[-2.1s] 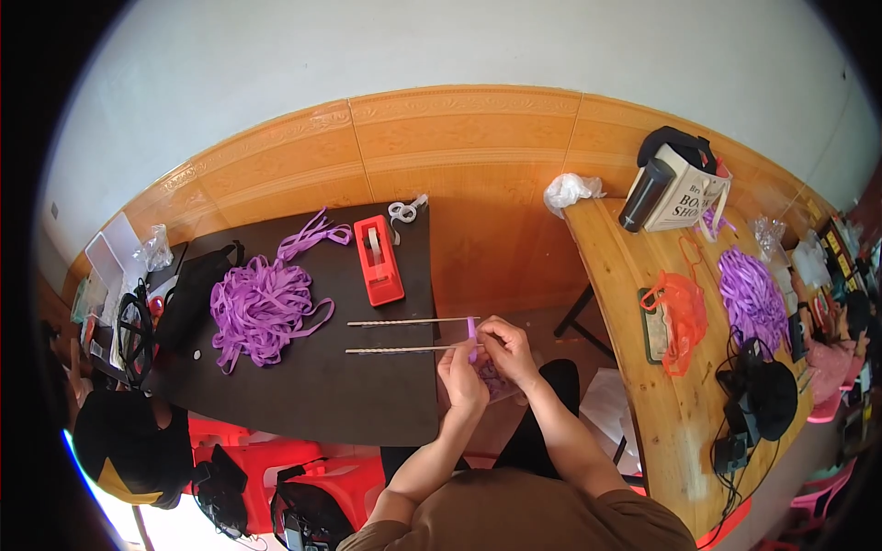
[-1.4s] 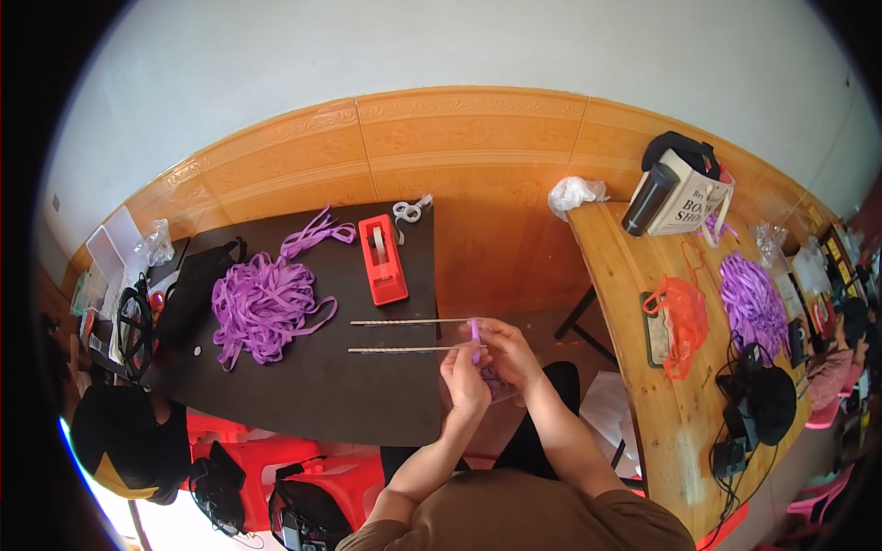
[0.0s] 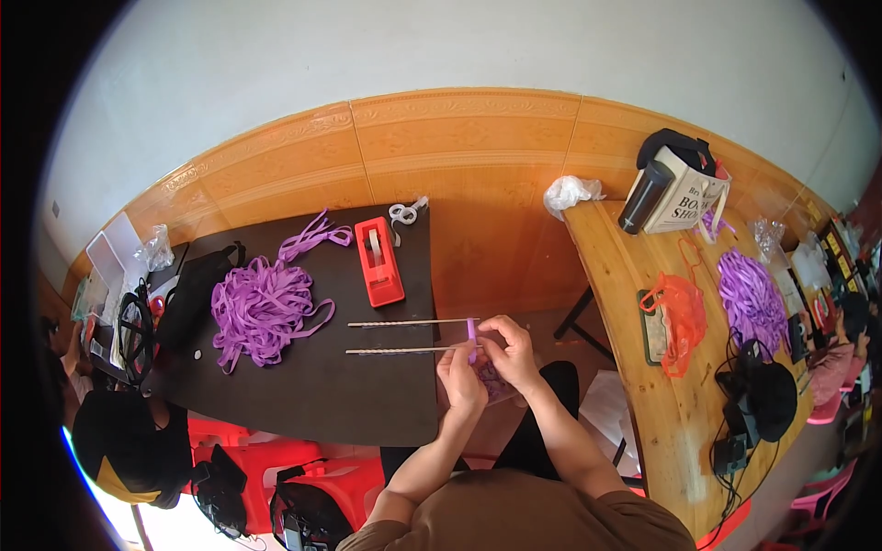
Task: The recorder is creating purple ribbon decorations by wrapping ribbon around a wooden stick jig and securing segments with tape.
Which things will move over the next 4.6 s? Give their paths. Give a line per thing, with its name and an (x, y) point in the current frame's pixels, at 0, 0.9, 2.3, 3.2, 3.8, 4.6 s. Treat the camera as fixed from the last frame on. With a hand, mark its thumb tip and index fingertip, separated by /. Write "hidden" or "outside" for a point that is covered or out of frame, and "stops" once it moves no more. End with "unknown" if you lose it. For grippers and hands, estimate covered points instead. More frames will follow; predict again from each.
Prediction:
right hand: (486, 337)/(484, 330) (485, 332)/(492, 328) (508, 340)/(502, 331) (602, 336)/(613, 306) (463, 298)/(457, 298) (380, 257)/(382, 264)

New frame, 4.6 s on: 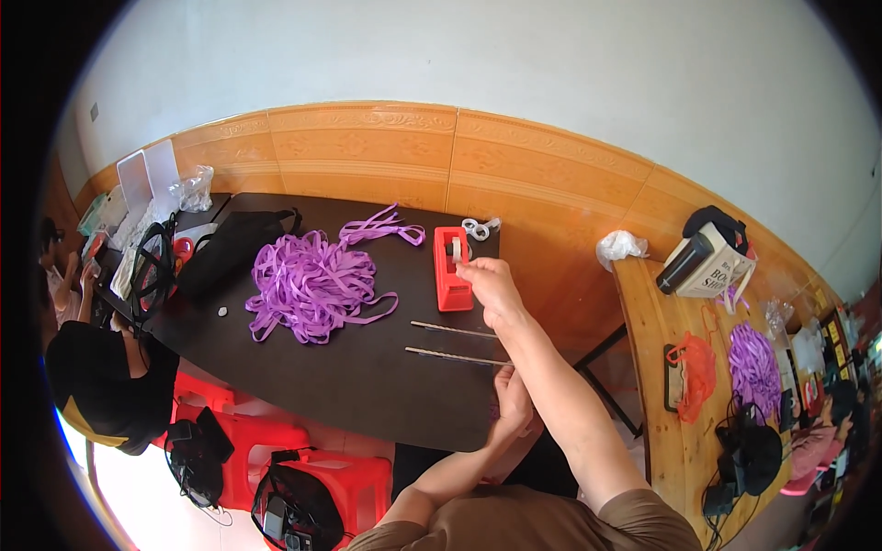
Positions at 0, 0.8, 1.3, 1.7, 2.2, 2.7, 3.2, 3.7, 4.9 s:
left hand: (524, 361)/(533, 365) (531, 371)/(526, 367) (525, 368)/(526, 368) (505, 353)/(522, 364) (504, 349)/(517, 362) (509, 348)/(518, 361) (514, 349)/(519, 358) (512, 349)/(518, 358) (519, 350)/(516, 369)
right hand: (456, 265)/(456, 272) (460, 294)/(461, 309) (463, 304)/(467, 313) (539, 347)/(539, 355) (534, 349)/(537, 359) (530, 352)/(534, 358) (529, 352)/(532, 357) (516, 336)/(524, 351) (542, 347)/(538, 358)

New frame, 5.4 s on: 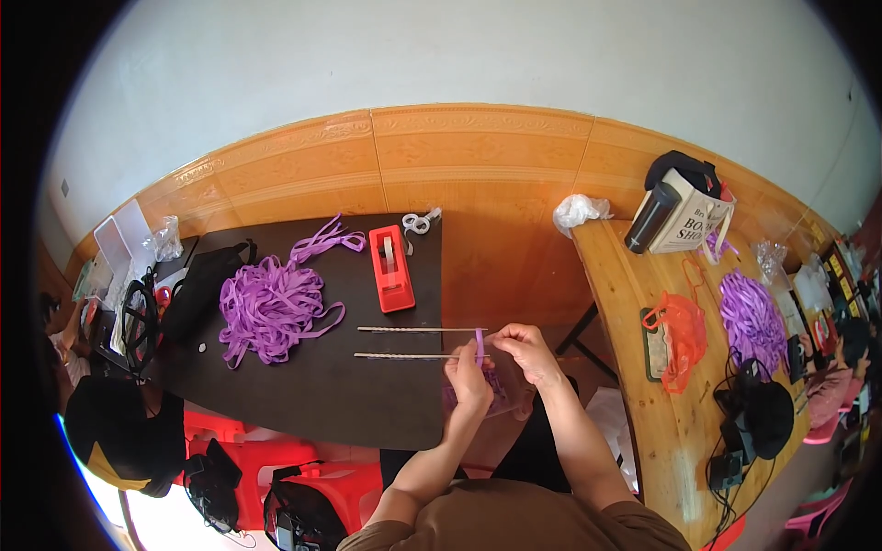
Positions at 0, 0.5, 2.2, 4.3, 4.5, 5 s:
left hand: (470, 341)/(477, 349) (474, 348)/(479, 353) (485, 351)/(483, 346) (500, 384)/(500, 377) (529, 464)/(537, 456) (328, 332)/(323, 324)
right hand: (496, 341)/(493, 343) (477, 344)/(473, 347) (487, 327)/(474, 333) (480, 337)/(478, 323) (481, 339)/(482, 327) (509, 353)/(511, 347)

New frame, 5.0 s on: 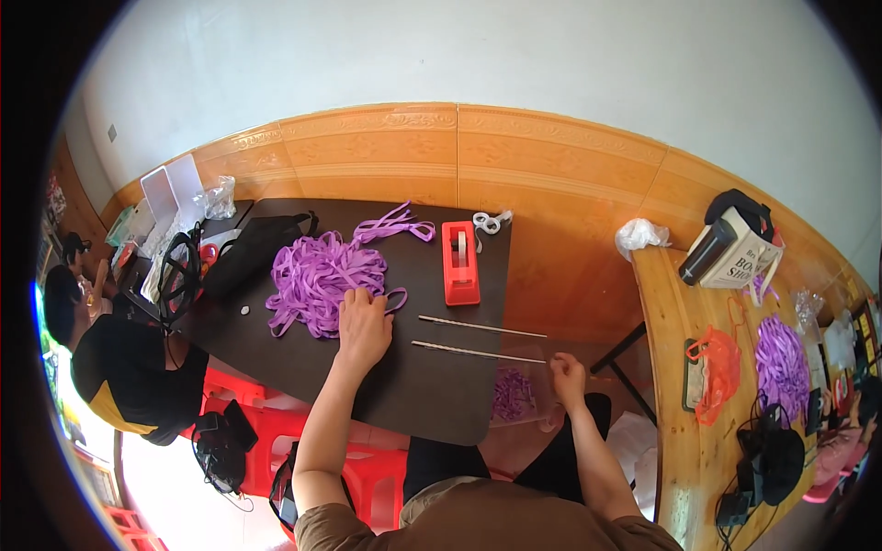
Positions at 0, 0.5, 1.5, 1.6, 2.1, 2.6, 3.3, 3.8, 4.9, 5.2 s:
purple ribbon: (395, 299) (497, 360) (539, 396) (535, 399) (541, 397) (546, 413) (543, 423) (547, 418) (532, 348) (527, 354)
left hand: (386, 316)/(382, 307) (507, 400)/(509, 392) (537, 395)/(541, 405) (532, 389)/(539, 401) (532, 386)/(548, 400) (536, 405)/(548, 408) (541, 409)/(549, 413) (545, 421)/(544, 416) (531, 364)/(535, 358) (529, 375)/(537, 372)
right hand: (555, 362)/(557, 357) (510, 412)/(504, 372) (538, 411)/(537, 371) (539, 405)/(534, 380) (546, 411)/(542, 382) (578, 384)/(566, 374) (555, 412)/(556, 404) (553, 414)/(558, 406) (533, 330)/(531, 318) (524, 375)/(523, 368)

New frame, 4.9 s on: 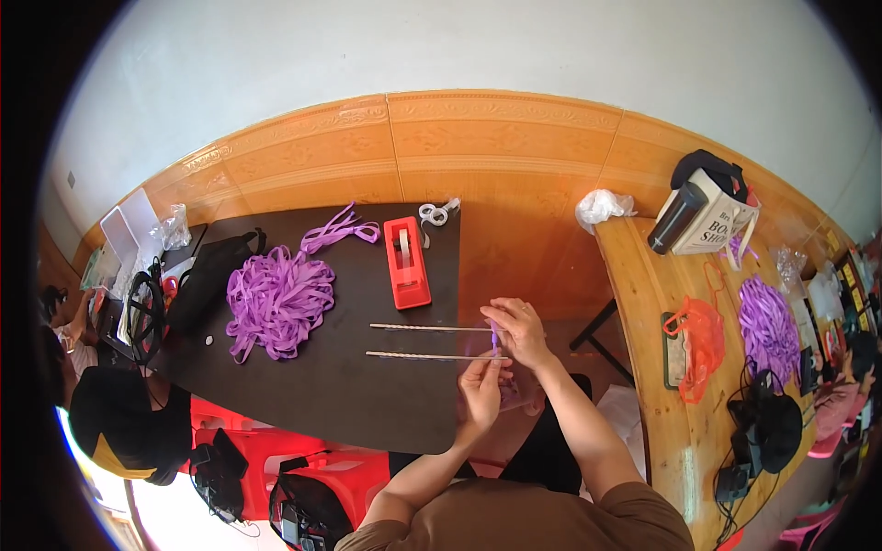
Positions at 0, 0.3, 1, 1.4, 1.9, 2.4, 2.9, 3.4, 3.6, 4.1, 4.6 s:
purple ribbon: (495, 342) (493, 347) (491, 379) (492, 393) (496, 395) (497, 390) (498, 391) (508, 326) (503, 315) (498, 337) (496, 347)
left hand: (496, 359)/(499, 351) (496, 369)/(504, 365) (492, 416)/(500, 413) (495, 425)/(488, 414) (503, 419)/(510, 416) (502, 424)/(512, 419) (502, 434)/(514, 429) (496, 401)/(506, 395) (496, 371)/(500, 364) (493, 336)/(488, 318) (497, 352)/(500, 347)
right hand: (494, 322)/(489, 311) (493, 368)/(491, 361) (489, 439)/(486, 438) (490, 468)/(485, 469) (498, 470)/(490, 468) (506, 392)/(497, 381) (492, 399)/(490, 388) (500, 300)/(495, 303) (496, 284)/(492, 291) (490, 315)/(487, 321) (494, 385)/(491, 389)

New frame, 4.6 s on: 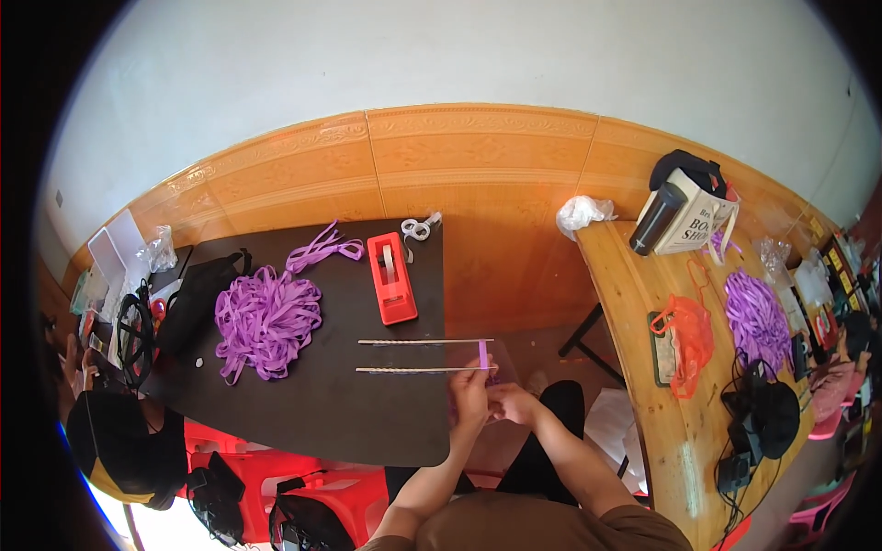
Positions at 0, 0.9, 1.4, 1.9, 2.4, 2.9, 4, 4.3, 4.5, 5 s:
purple ribbon: (484, 357) (486, 386) (487, 386) (486, 390) (486, 346) (483, 334) (481, 358) stops
left hand: (485, 362)/(488, 357) (491, 441)/(501, 440) (492, 444)/(495, 450) (492, 451)/(492, 458) (491, 421)/(497, 423) (480, 361)/(484, 358) (479, 366)/(482, 357) (478, 368)/(484, 360) (476, 368)/(484, 362) (481, 379)/(486, 372)
right hand: (485, 395)/(483, 399) (495, 408)/(489, 397) (494, 410)/(488, 398) (488, 414)/(486, 404) (489, 336)/(487, 343) (476, 316)/(478, 327) (498, 387)/(491, 378) (485, 387)/(482, 382) (484, 386)/(481, 388) (489, 388)/(486, 391)

